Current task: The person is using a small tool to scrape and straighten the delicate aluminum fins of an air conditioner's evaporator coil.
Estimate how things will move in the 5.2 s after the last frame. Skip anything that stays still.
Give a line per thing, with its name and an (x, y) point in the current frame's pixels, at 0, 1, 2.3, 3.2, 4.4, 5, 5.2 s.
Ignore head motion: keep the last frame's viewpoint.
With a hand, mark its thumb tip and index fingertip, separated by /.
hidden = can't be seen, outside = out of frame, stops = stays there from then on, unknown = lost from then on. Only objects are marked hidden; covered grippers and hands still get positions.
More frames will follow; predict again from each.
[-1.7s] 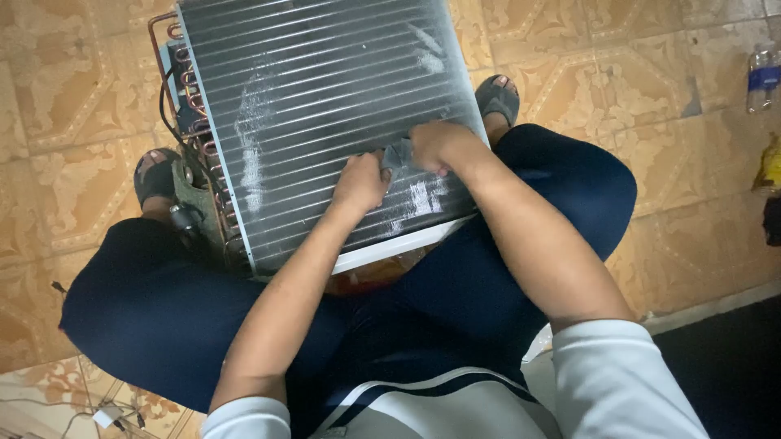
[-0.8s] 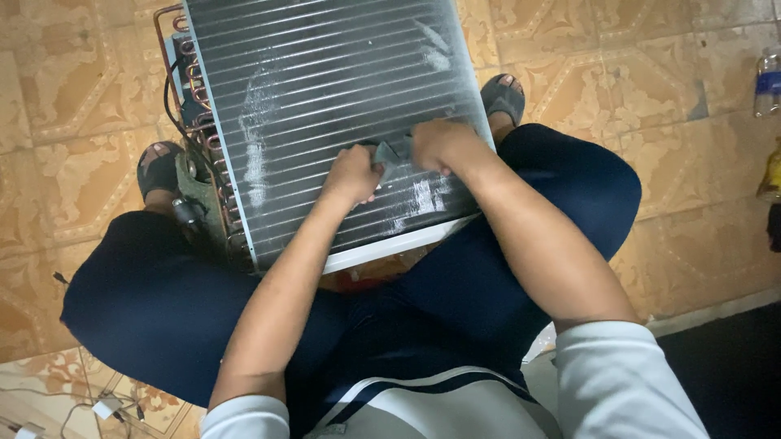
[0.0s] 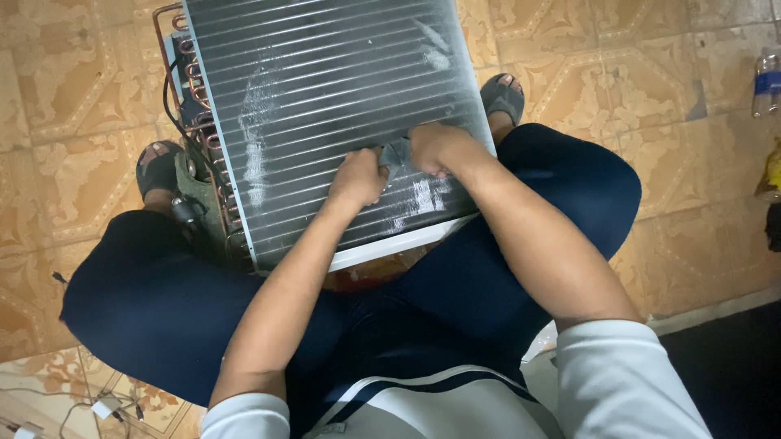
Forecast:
right hand: (428, 156)/(431, 168) (413, 158)/(413, 150) (428, 163)/(423, 156) (425, 140)/(419, 131) (430, 164)/(432, 178) stops

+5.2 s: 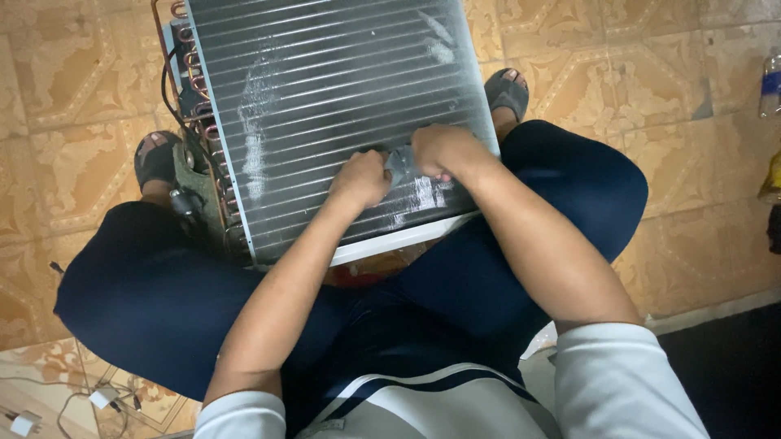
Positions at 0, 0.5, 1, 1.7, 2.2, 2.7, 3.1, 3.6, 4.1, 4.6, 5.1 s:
small gray metal scraper: (408, 157) (408, 159) (409, 159) (406, 159) (419, 155) (411, 159) (408, 157) (408, 157) (408, 153) (421, 145) (406, 154)
right hand: (433, 164)/(438, 178) (434, 168)/(437, 180) (434, 167)/(437, 178) (426, 165)/(428, 171) (438, 151)/(429, 148) (434, 161)/(431, 165) (433, 159)/(433, 168) (434, 162)/(433, 173) (438, 162)/(439, 171) (448, 149)/(447, 149) (437, 163)/(436, 171)

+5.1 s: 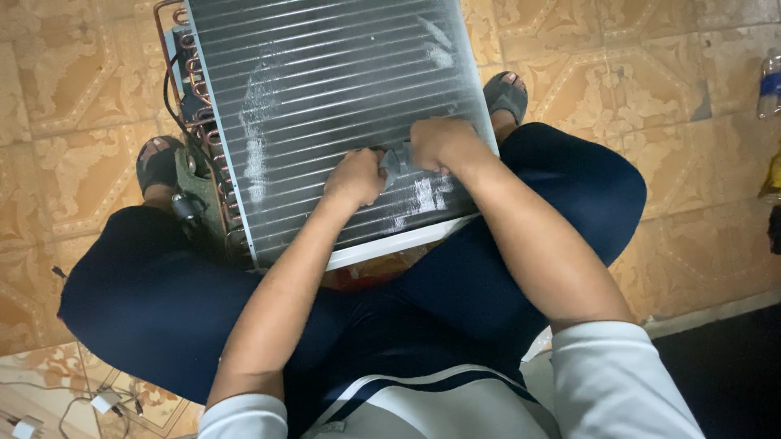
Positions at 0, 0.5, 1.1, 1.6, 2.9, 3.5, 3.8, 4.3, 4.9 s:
right hand: (438, 163)/(436, 171) (435, 159)/(434, 169) (427, 159)/(429, 170) (428, 162)/(429, 173) (429, 165)/(430, 175) (431, 168)/(431, 177) (422, 168)/(426, 181) (418, 168)/(425, 179) (428, 164)/(426, 175)

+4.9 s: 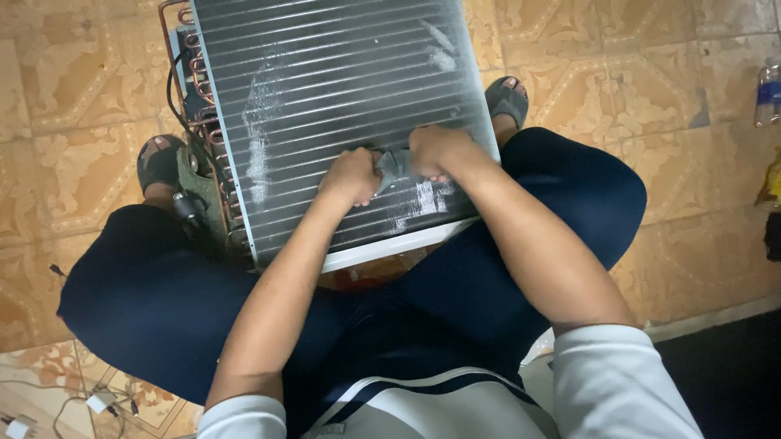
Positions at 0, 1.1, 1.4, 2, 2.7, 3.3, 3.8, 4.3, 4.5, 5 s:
left hand: (377, 177)/(376, 169) (376, 187)/(375, 186) (385, 181)/(388, 175) (372, 175)/(371, 189) (376, 181)/(374, 183) (373, 182)/(373, 178) stops

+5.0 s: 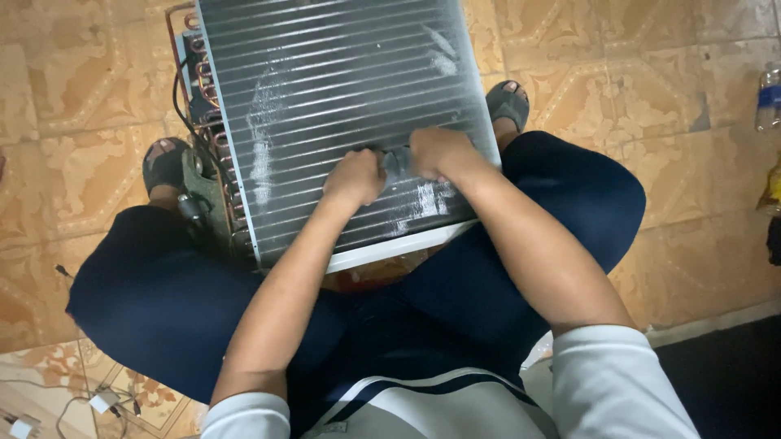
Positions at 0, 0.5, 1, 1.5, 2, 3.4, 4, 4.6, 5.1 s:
small gray metal scraper: (389, 163) (389, 168) (387, 167) (390, 169) (391, 172) (389, 177) (386, 181) (386, 174) (394, 168)
small gray metal scraper: (405, 157) (403, 161) (401, 160) (401, 163) (403, 167) (405, 172) (406, 174) (416, 160) (406, 159)
left hand: (382, 179)/(379, 179) (377, 184)/(374, 184) (372, 183)/(371, 181) (378, 186)/(374, 186) (382, 189)/(378, 195) (378, 186)/(372, 198) (379, 188)/(374, 193) (377, 182)/(373, 185) (386, 179)/(380, 181)
right hand: (431, 166)/(432, 176) (426, 170)/(427, 179) (426, 165)/(427, 177) (425, 168)/(427, 180) (423, 171)/(425, 185) (438, 176)/(438, 182) (438, 168)/(440, 179) (442, 156)/(443, 160) (429, 160)/(430, 169)

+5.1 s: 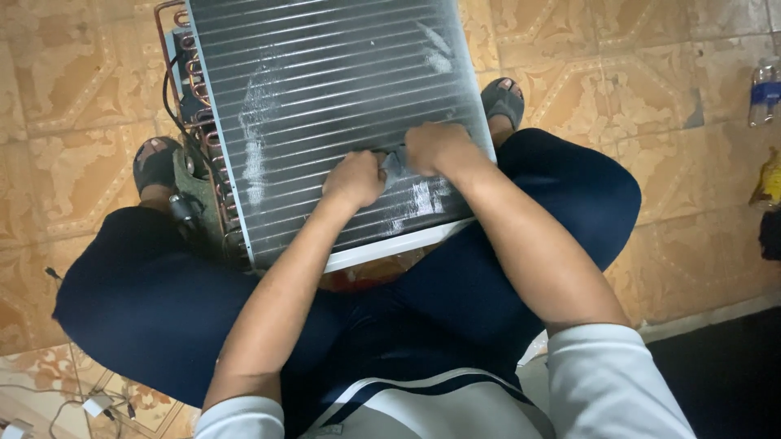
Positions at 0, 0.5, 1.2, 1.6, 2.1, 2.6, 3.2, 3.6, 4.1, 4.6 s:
left hand: (382, 177)/(377, 178) (385, 176)/(383, 172) (382, 178)/(379, 174) (387, 176)/(384, 168) (382, 177)/(376, 176) (383, 174)/(379, 168) (377, 171)/(374, 166) (380, 169)/(378, 160) (374, 172)/(374, 168) (374, 175)/(369, 176)
right hand: (426, 156)/(427, 166) (427, 158)/(426, 164) (430, 160)/(428, 166) (440, 155)/(439, 160) (440, 154)/(441, 157) (435, 157)/(434, 159) (431, 154)/(429, 157) (429, 153)/(428, 160) (423, 155)/(425, 163) (425, 158)/(427, 169)

